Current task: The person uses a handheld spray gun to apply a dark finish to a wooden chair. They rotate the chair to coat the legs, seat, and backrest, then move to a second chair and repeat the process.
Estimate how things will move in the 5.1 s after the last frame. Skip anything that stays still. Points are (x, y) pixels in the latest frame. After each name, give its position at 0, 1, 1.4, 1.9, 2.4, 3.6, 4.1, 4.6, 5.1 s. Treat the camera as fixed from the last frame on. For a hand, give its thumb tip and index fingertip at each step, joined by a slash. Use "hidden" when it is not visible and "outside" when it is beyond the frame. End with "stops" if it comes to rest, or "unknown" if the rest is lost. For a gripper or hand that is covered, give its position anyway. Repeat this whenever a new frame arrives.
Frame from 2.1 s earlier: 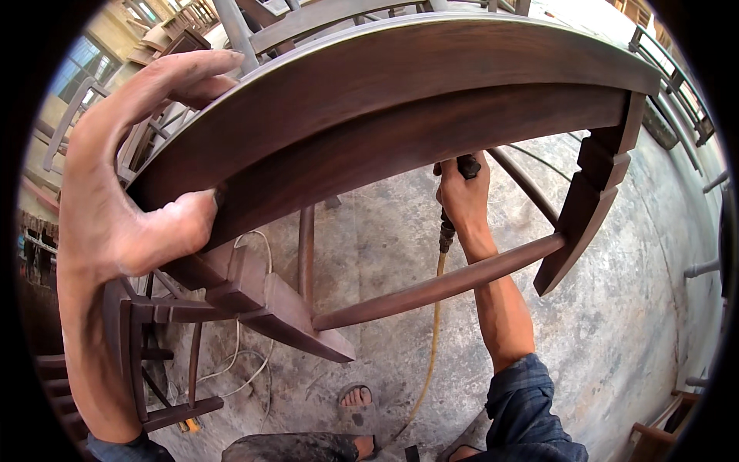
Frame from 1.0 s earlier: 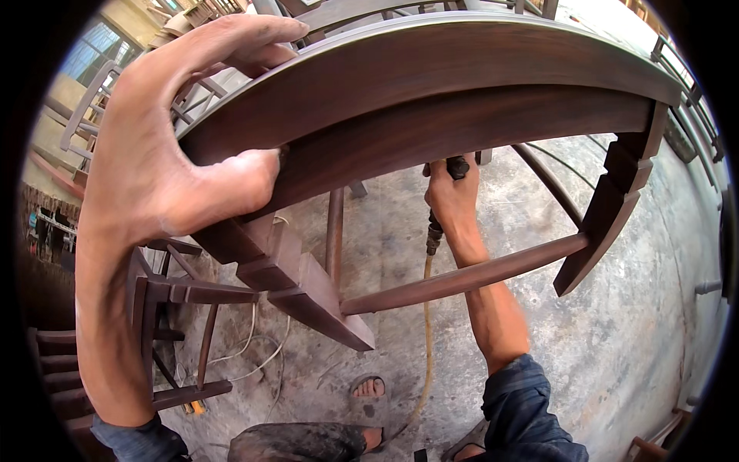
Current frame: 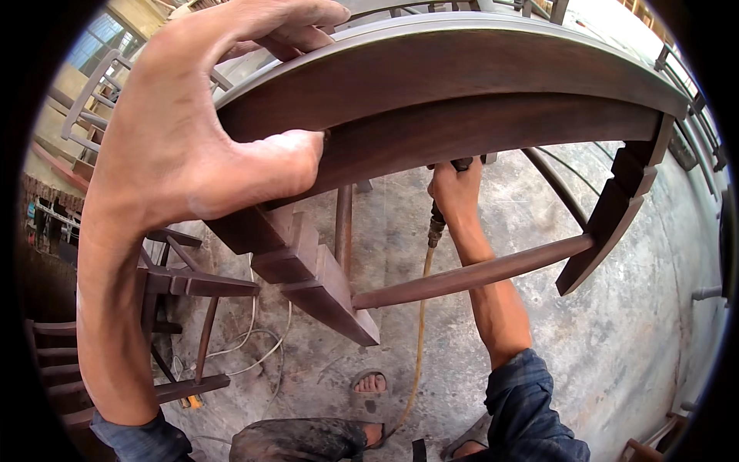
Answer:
wooden slat-back chair: (439, 113) (441, 111) (446, 109) (467, 107) (459, 99) (469, 94) (464, 93) stops
spray gun with black cup: (458, 166) (434, 174) (440, 168) (511, 160) (481, 170) (470, 181) (468, 193) (462, 177) (468, 195)
left hand: (264, 145)/(331, 17) (264, 151)/(329, 17) (260, 150)/(323, 14) (255, 154)/(312, 18) (259, 152)/(312, 18) (249, 148)/(308, 16) (253, 141)/(312, 15) (252, 145)/(309, 17) (251, 142)/(307, 19)
right hand: (439, 150)/(438, 143) (412, 155)/(409, 152) (421, 158)/(420, 140) (494, 154)/(496, 137) (460, 160)/(456, 154) (461, 193)/(459, 202) (463, 208)/(465, 223) (455, 192)/(456, 203) (463, 211)/(464, 226)

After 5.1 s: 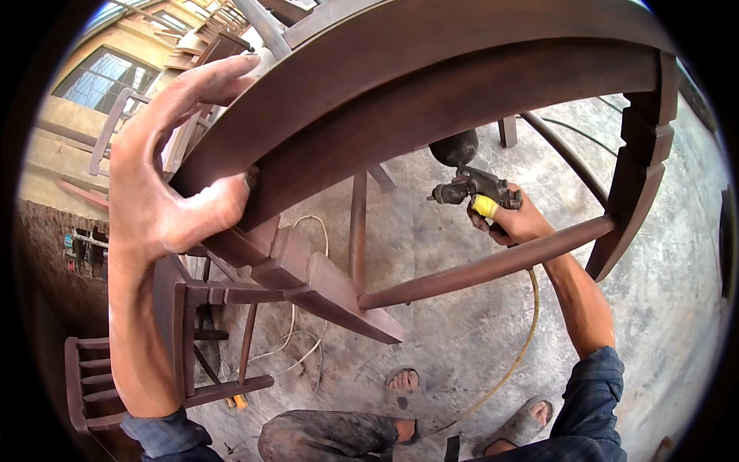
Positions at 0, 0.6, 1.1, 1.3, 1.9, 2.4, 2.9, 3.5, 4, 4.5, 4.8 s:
spray gun with black cup: (478, 184) (476, 204) (476, 199) (476, 201) (471, 183) (469, 202) (469, 203) (453, 162) (457, 154) (437, 156) (444, 150)
left hand: (220, 180)/(243, 63) (216, 178)/(240, 66) (236, 183)/(228, 62) (237, 182)/(225, 62) (238, 184)/(228, 61) (237, 183)/(222, 61) (239, 183)/(225, 61) (241, 187)/(232, 61) (248, 182)/(233, 61) (241, 184)/(234, 62) (230, 183)/(227, 62)
right hand: (474, 202)/(478, 217) (483, 223)/(480, 226) (486, 218)/(480, 223) (488, 224)/(474, 225) (473, 211)/(476, 217) (476, 229)/(460, 224) (469, 227)/(467, 223) (440, 181)/(441, 182) (445, 170)/(441, 148) (419, 160)/(424, 137) (428, 155)/(436, 131)

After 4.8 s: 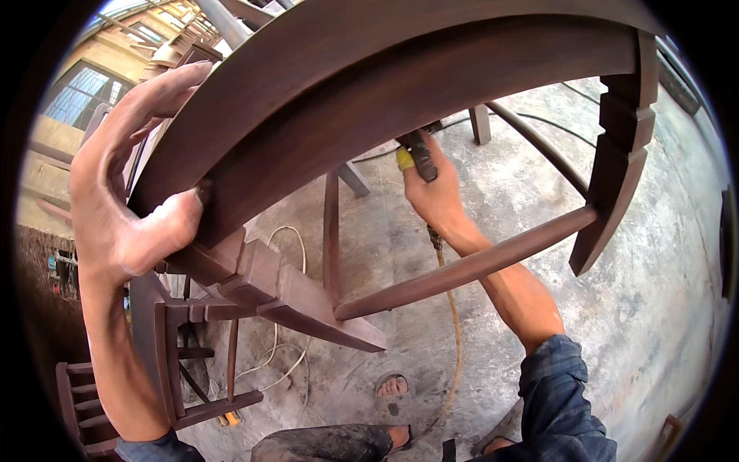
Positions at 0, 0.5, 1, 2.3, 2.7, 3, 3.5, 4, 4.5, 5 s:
wooden slat-back chair: (375, 75) (432, 48) (415, 61) (446, 181) stops
spray gun with black cup: (418, 151) (470, 237) (512, 378) outside outside outside outside outside outside outside
round black cup lid: hidden (474, 189) (575, 320) outside outside outside hidden hidden hidden hidden
left hand: (191, 199)/(188, 73) (202, 187)/(210, 83) (282, 202)/(267, 112) outside outside outside outside/(262, 459) outside/(255, 455) stops
right hand: (401, 158)/(409, 132) (449, 269)/(459, 245) (485, 396)/(510, 372) outside outside outside outside outside outside outside

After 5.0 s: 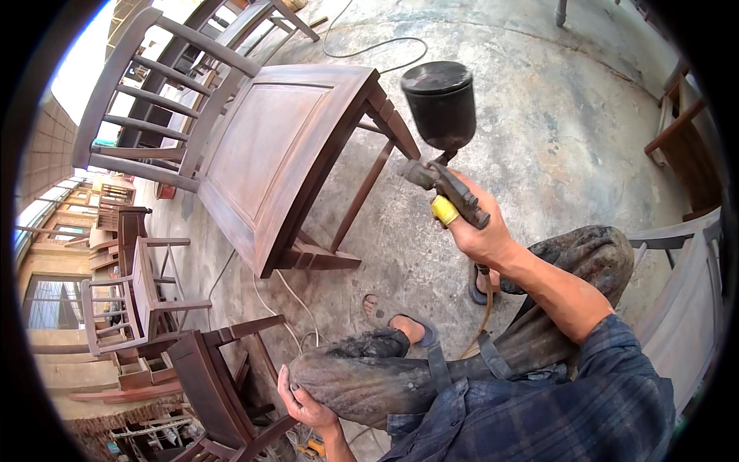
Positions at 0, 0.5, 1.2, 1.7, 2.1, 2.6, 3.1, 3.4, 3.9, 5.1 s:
spray gun with black cup: (445, 177) (451, 162) (459, 141) (437, 240) (443, 313) (447, 326) (444, 323) (446, 327) (456, 318) (465, 319)
round black cup lid: (436, 79) (444, 63) (448, 44) (424, 161) (395, 278) (392, 296) (315, 301) (382, 309) (391, 296) (409, 274)
left hand: (295, 388)/(284, 369) (295, 387)/(284, 367) (295, 387)/(283, 366) (348, 305)/(308, 258) (406, 312)/(375, 251) (400, 324)/(370, 282) (328, 340)/(299, 268) (385, 339)/(359, 274) (411, 325)/(383, 271) (449, 292)/(407, 260)
right hand: (436, 210)/(431, 173) (440, 188)/(435, 155) (456, 171)/(443, 138) (439, 271)/(428, 233) (447, 330)/(423, 307) (449, 335)/(419, 314) (447, 342)/(430, 327) (448, 340)/(425, 323) (459, 330)/(434, 315) (459, 324)/(442, 314)

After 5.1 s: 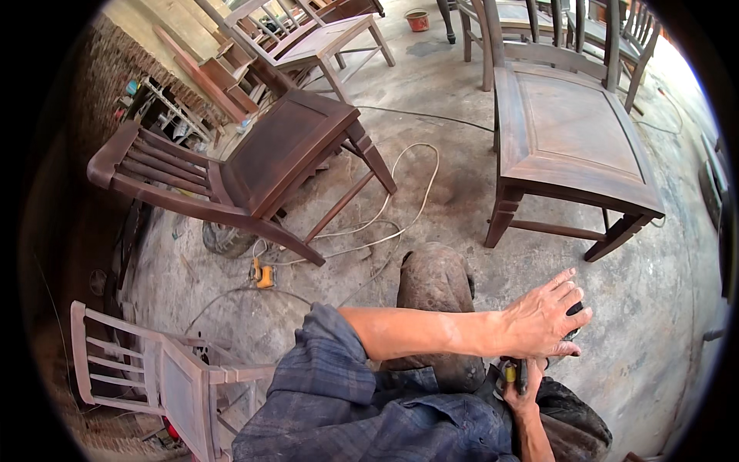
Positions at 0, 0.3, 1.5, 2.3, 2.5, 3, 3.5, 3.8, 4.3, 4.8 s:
wooden slat-back chair: (572, 136) (572, 136) (572, 136) (572, 136) (572, 136) (565, 124) (561, 126) (506, 115) (508, 117) (540, 137)
spray gun with black cup: (518, 372) (516, 370) (652, 313) (653, 309) (638, 309) (669, 324) (671, 312) (657, 311) (650, 307) (656, 325)
round black cup lid: (574, 318) (571, 311) (699, 286) (701, 280) (686, 270) (716, 295) (719, 283) (706, 270) (697, 255) (701, 282)
left hand: (568, 355)/(588, 312) (562, 351)/(587, 306) (424, 249)/(427, 232) (430, 252)/(433, 236) (433, 257)/(436, 240) (582, 188)/(568, 196) (561, 178)/(555, 184) (438, 137)/(435, 156) (584, 102)/(568, 71) (622, 105)/(607, 88)
right hand: (511, 369)/(515, 352) (509, 365)/(513, 348) (636, 319)/(650, 302) (642, 311)/(655, 298) (625, 317)/(641, 298) (655, 336)/(668, 316) (656, 322)/(671, 304) (643, 319)/(655, 299) (634, 319)/(652, 295) (637, 338)/(658, 314)

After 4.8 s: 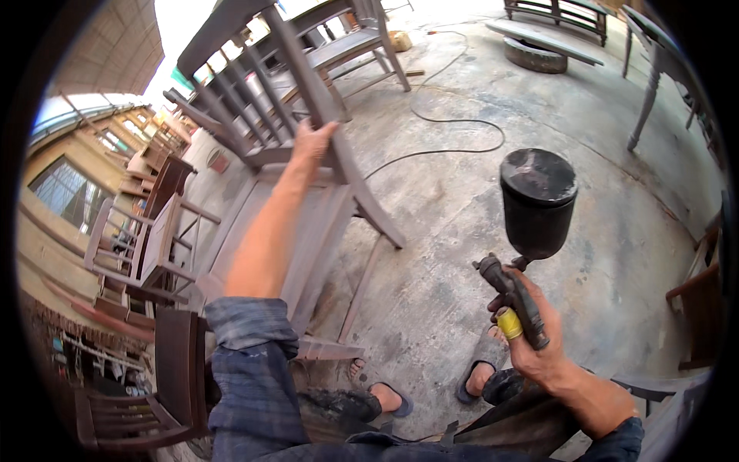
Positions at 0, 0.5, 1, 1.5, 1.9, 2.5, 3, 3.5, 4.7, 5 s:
wooden slat-back chair: (309, 219) (326, 222) (329, 225) (330, 218) (311, 183) (297, 165) (294, 179) (293, 185) (289, 189) (287, 194)
spray gun with black cup: (517, 281) (540, 282) (516, 299) (487, 319) (445, 342) (393, 291) (369, 217) (375, 201) (375, 208) (371, 212)
round black cup lid: (538, 176) (573, 182) (545, 199) (495, 224) (432, 283) hidden hidden hidden hidden hidden
left hand: (340, 121)/(326, 117) (362, 299)/(338, 244) (334, 299)/(314, 269) (316, 274)/(296, 246) (275, 215)/(262, 190) (247, 194)/(227, 191) (245, 203)/(224, 196) (245, 216)/(221, 202) stops
right hand: (503, 315)/(507, 271) (526, 307)/(528, 272) (503, 326)/(506, 288) (481, 347)/(478, 313) (447, 367)/(439, 338) (392, 309)/(388, 290) (365, 233)/(365, 213) (369, 209)/(372, 188) (365, 211)/(365, 193) (360, 215)/(359, 198)

